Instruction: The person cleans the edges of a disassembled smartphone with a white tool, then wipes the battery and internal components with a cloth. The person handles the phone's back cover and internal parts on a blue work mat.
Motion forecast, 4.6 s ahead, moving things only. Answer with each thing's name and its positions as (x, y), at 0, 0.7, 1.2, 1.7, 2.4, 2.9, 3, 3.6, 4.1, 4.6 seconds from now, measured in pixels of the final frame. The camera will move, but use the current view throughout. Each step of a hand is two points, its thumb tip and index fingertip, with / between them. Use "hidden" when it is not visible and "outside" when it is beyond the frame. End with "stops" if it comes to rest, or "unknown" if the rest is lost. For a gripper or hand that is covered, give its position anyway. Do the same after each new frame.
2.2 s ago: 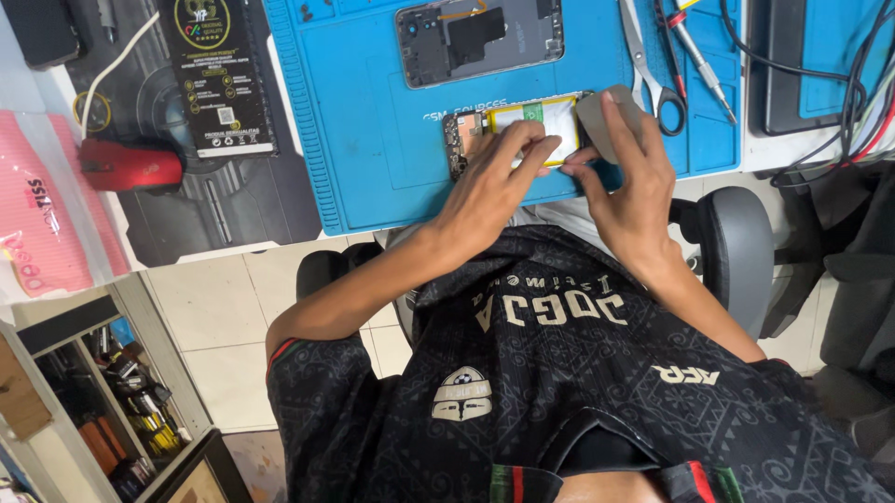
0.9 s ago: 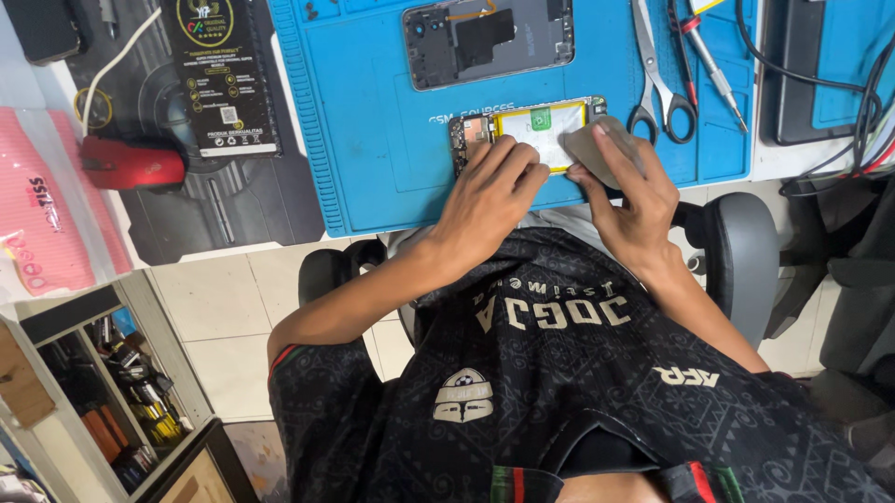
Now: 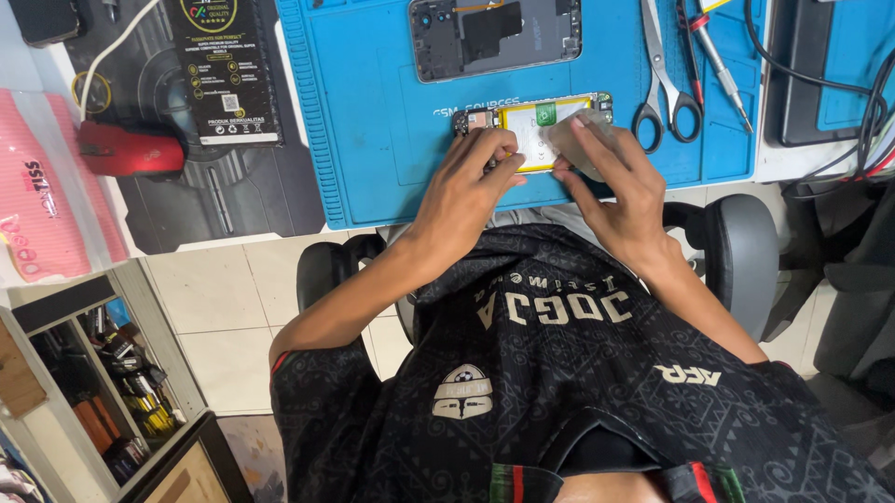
thin shiny metal pry card: (582, 144) (565, 149) (561, 148) (559, 149) stops
right hand: (560, 175)/(575, 120) (559, 161)/(552, 139) (552, 165)/(547, 135) (549, 165)/(548, 135) (550, 169)/(542, 137) (552, 165)/(545, 139) (552, 165)/(545, 139) (547, 173)/(539, 149) (548, 168)/(541, 142) (550, 168)/(545, 142)

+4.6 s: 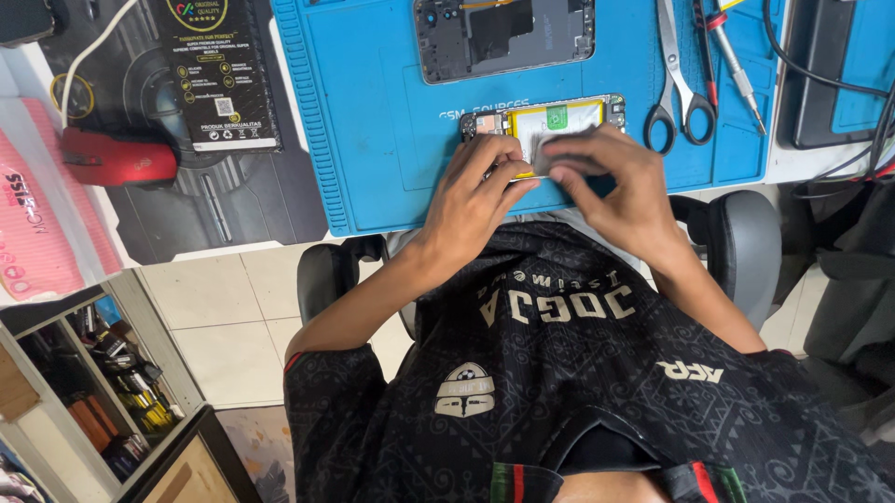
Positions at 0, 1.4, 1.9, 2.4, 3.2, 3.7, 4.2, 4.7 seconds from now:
thin shiny metal pry card: (565, 155) (609, 150) (611, 153) (594, 167) (592, 173) (604, 184) (626, 105) (599, 110)
left hand: (535, 189)/(526, 172) (513, 172)/(519, 160) (525, 201)/(537, 167) (511, 179)/(521, 164) (520, 183)/(537, 157) (574, 226)/(565, 151) (575, 233)/(575, 166) (571, 229)/(576, 173)
right hand: (559, 169)/(553, 143) (590, 159)/(608, 131) (577, 181)/(602, 131) (579, 184)/(584, 148) (568, 183)/(585, 156) (576, 200)/(594, 164) (641, 108)/(641, 89) (609, 113)/(608, 101)

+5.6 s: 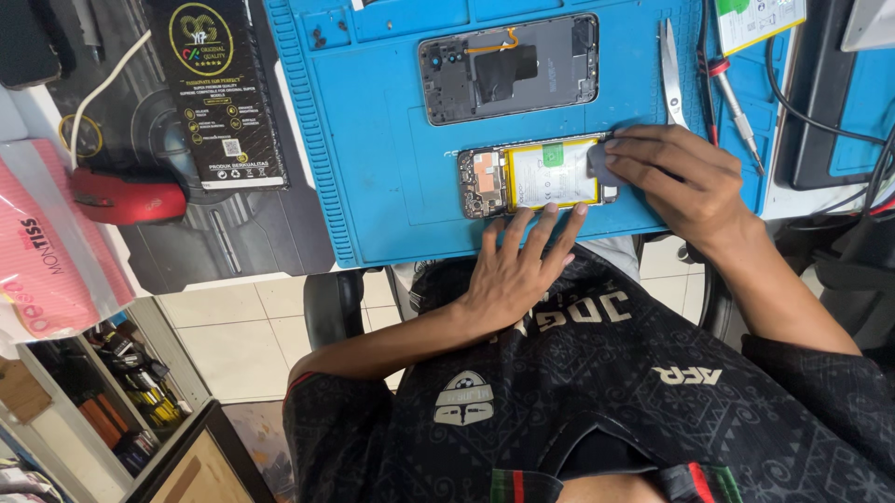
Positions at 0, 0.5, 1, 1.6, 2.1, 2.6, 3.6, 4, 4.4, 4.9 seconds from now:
left hand: (572, 260)/(579, 216) (572, 260)/(579, 215) (572, 261)/(580, 215) (573, 261)/(580, 216) (573, 263)/(580, 217) (574, 262)/(580, 216) (574, 261)/(580, 216) (573, 259)/(581, 214) (576, 258)/(585, 207) (586, 159)/(604, 126)
right hand: (616, 164)/(614, 156) (619, 167)/(611, 153) (625, 167)/(614, 154) (625, 167)/(614, 155) (629, 162)/(616, 145) (626, 164)/(612, 147) (626, 166)/(612, 146) (623, 164)/(611, 148) (627, 173)/(611, 153) (636, 176)/(632, 160)

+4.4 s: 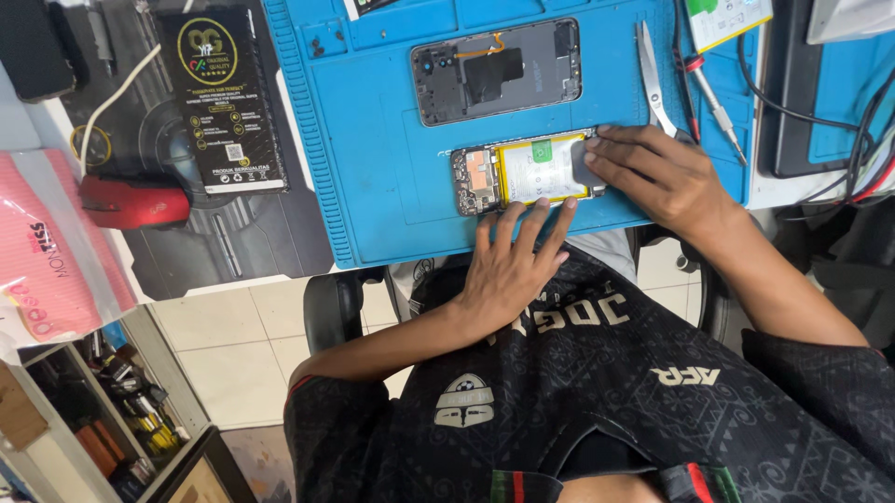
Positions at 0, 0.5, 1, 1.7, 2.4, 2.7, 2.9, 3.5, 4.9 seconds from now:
thin shiny metal pry card: (590, 163) (610, 168) (624, 140) (618, 150) (633, 163) stops
left hand: (567, 259)/(571, 207) (568, 158)/(583, 126) (580, 132)/(592, 117) (591, 122)/(583, 118) (555, 136)/(580, 115) (575, 126)/(579, 121) (565, 127)/(577, 114) (567, 131)/(580, 112) (570, 129)/(586, 116)
right hand: (608, 170)/(591, 151) (617, 174)/(611, 157) (617, 148)/(631, 135) (631, 176)/(640, 127) outside outside outside outside outside

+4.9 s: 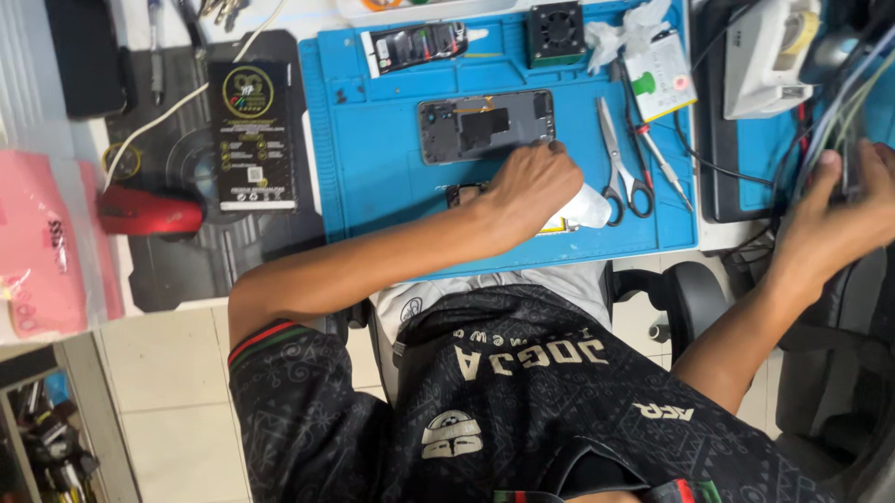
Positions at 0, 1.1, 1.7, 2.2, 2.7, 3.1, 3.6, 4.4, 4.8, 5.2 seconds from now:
thin shiny metal pry card: (585, 207) (572, 181) (580, 172) (581, 171) hidden hidden hidden hidden hidden (608, 201)
left hand: (531, 190)/(543, 180) (540, 179)/(539, 173) (546, 188)/(549, 178) (536, 183)/(537, 164) (513, 218)/(511, 176) (504, 233)/(495, 180) (506, 228)/(497, 179) (506, 230)/(499, 181) (508, 227)/(499, 177) (529, 214)/(523, 172)
right hand: (819, 160)/(846, 146) (565, 200)/(566, 174) (575, 193)/(573, 170) (574, 193)/(566, 172) (554, 183)/(545, 168) (555, 183)/(541, 176) (568, 179)/(540, 174) (569, 182)/(541, 176) (558, 158)/(561, 127) (581, 210)/(562, 149)

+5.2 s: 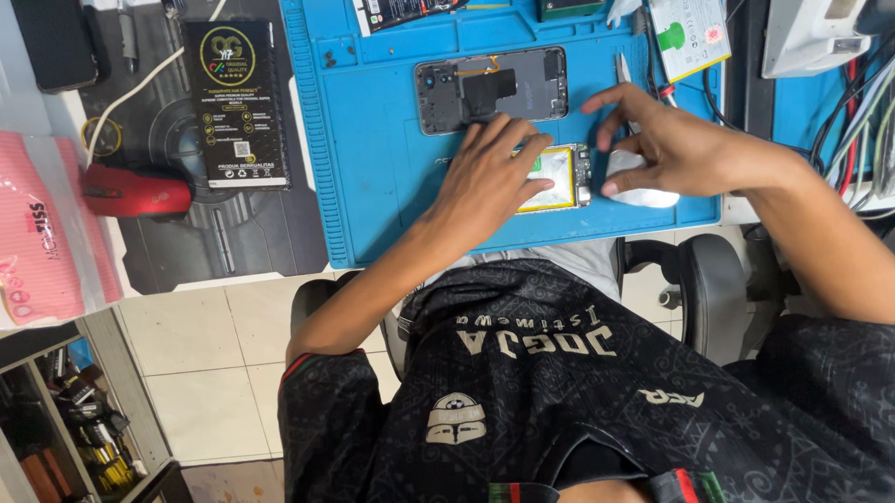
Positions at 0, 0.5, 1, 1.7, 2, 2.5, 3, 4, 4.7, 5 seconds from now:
thin shiny metal pry card: (638, 179) (625, 176) (594, 176) (572, 177) (573, 173) (570, 173) (569, 164) (575, 166) (573, 166) (574, 154)
left hand: (548, 189)/(544, 143) (553, 190)/(551, 148) (567, 188)/(585, 170) (550, 179)/(560, 144) stops
right hand: (606, 187)/(589, 116) (612, 179)/(598, 155) (595, 226)/(578, 153) (590, 189)/(587, 176) (589, 187)/(586, 174) (582, 186)/(587, 176) (582, 177)/(594, 172) (596, 179)/(582, 162) (576, 172)/(583, 164) (577, 162)/(585, 151)

